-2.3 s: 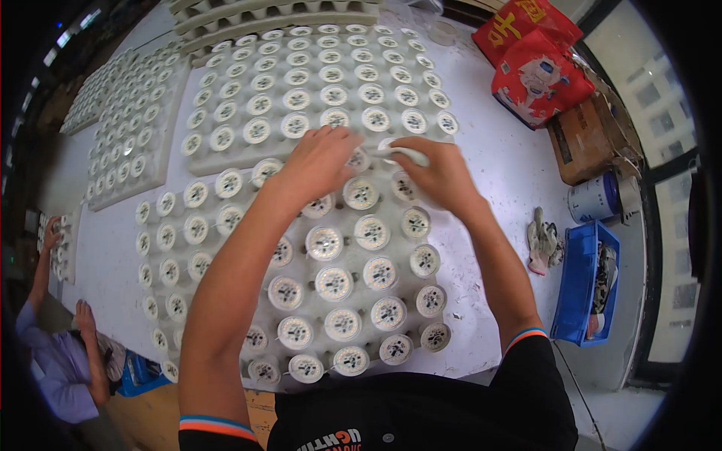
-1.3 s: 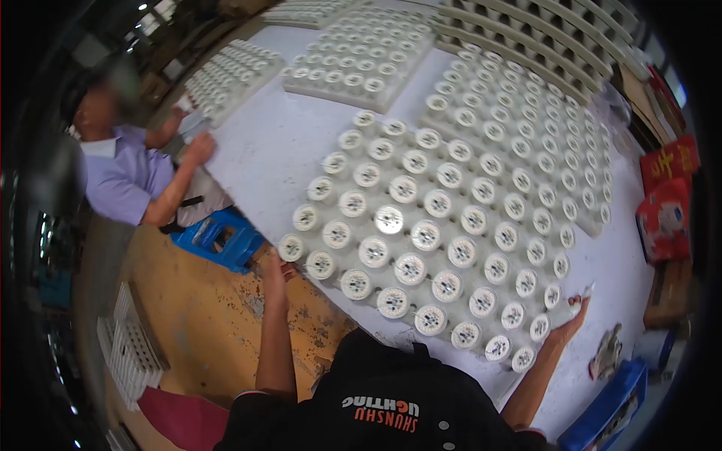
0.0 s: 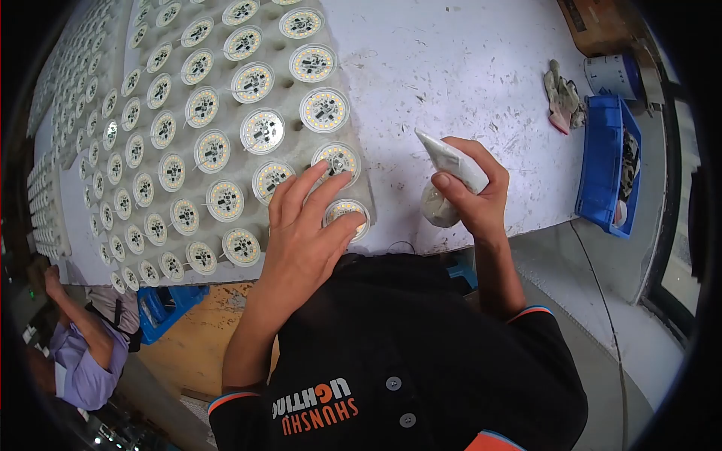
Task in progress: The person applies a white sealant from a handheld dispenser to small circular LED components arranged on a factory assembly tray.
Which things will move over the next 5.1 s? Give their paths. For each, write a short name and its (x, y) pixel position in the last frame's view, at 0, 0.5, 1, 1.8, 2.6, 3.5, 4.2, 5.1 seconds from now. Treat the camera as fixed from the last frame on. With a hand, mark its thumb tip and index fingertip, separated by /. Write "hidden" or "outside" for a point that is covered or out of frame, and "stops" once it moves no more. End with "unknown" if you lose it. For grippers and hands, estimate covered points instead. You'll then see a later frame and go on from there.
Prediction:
white sealant squeeze tube: (456, 171) (432, 179) (423, 205) (407, 237) (404, 237) (404, 239) (427, 212) (432, 191)
left hand: (346, 235)/(355, 223) (337, 217)/(334, 215) (335, 247)/(342, 203) (354, 244)/(349, 196) (353, 243)/(350, 196) unknown
right hand: (428, 178)/(434, 147) (405, 194)/(403, 152) (400, 221)/(394, 188) (399, 243)/(388, 218) (396, 239)/(387, 219) (397, 240)/(391, 224) (405, 219)/(403, 211) (409, 196)/(406, 185)

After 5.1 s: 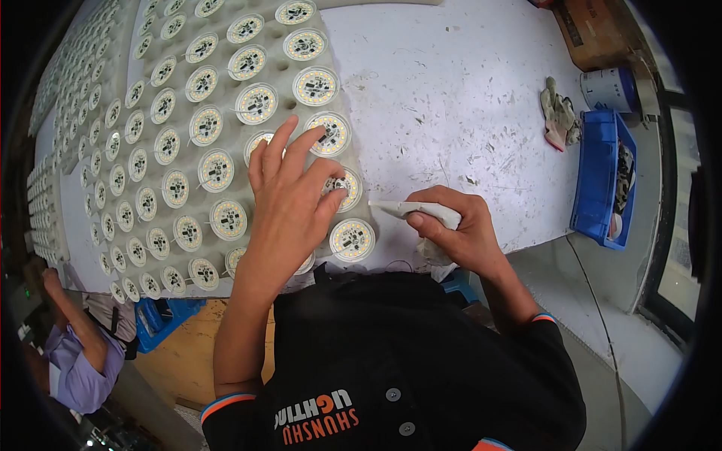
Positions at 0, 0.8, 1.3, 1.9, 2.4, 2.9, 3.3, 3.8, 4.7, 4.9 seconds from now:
white sealant squeeze tube: (430, 214) (411, 208) (395, 208) (392, 209) (391, 209) (413, 192) (431, 135) (459, 157) (446, 166) (444, 167)
left hand: (335, 196)/(334, 177) (322, 219)/(312, 211) (334, 218)/(317, 176) (334, 218)/(319, 174) (334, 218)/(321, 175) (307, 238)/(261, 175) (157, 447)/(157, 434) unknown
right hand: (407, 219)/(405, 208) (391, 215)/(386, 190) (390, 214)/(369, 189) (390, 211)/(366, 189) (385, 211)/(365, 191) (395, 197)/(383, 182) (414, 132)/(400, 115) (442, 161)/(441, 139) (421, 166)/(414, 149) (419, 167)/(413, 150)

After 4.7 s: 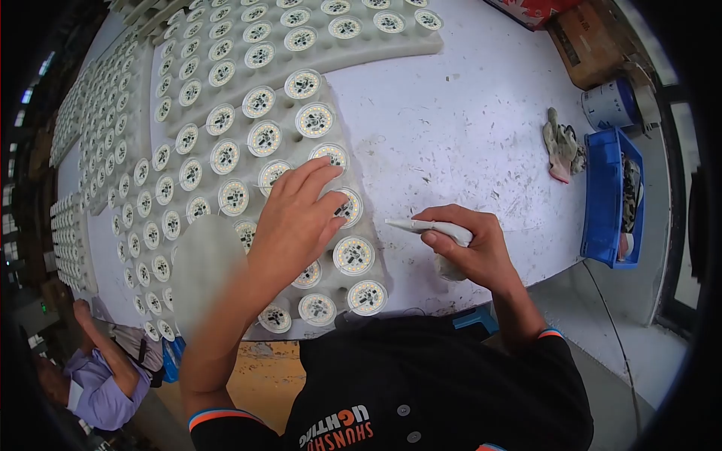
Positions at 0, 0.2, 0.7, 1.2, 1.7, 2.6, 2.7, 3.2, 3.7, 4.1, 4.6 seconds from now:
white sealant squeeze tube: (444, 233) (443, 234) (424, 232) (393, 222) (390, 220) (389, 221) (389, 221) (426, 200) (442, 201) (437, 204) (417, 190)
left hand: (335, 221)/(339, 206) (343, 217)/(343, 203) (317, 229)/(316, 224) (335, 233)/(319, 197) (339, 234)/(328, 194) unknown
right hand: (422, 236)/(417, 219) (421, 237)/(416, 220) (402, 237)/(396, 217) (381, 228)/(371, 207) (380, 225)/(371, 207) (377, 222)/(376, 212) (377, 223)/(376, 213) (403, 199)/(399, 185) (419, 202)/(416, 187) (413, 205)/(407, 190) (392, 197)/(390, 175)

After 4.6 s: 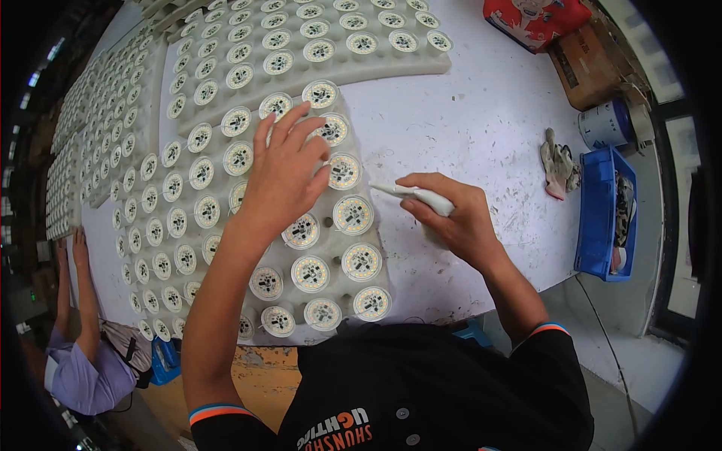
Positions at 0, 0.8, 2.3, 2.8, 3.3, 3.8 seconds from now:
white sealant squeeze tube: (428, 200) (381, 186) (402, 177) (420, 174) (413, 165) (375, 144)
left hand: (320, 169)/(317, 163) (327, 192)/(343, 154) (303, 141)/(306, 118) (330, 140)/(334, 131) (315, 148)/(337, 111) (327, 151)/(324, 114)
right hand: (404, 205)/(403, 185) (367, 192)/(367, 174) (378, 180)/(372, 167) (400, 174)/(392, 163) (388, 167)/(385, 152) (360, 144)/(359, 129)

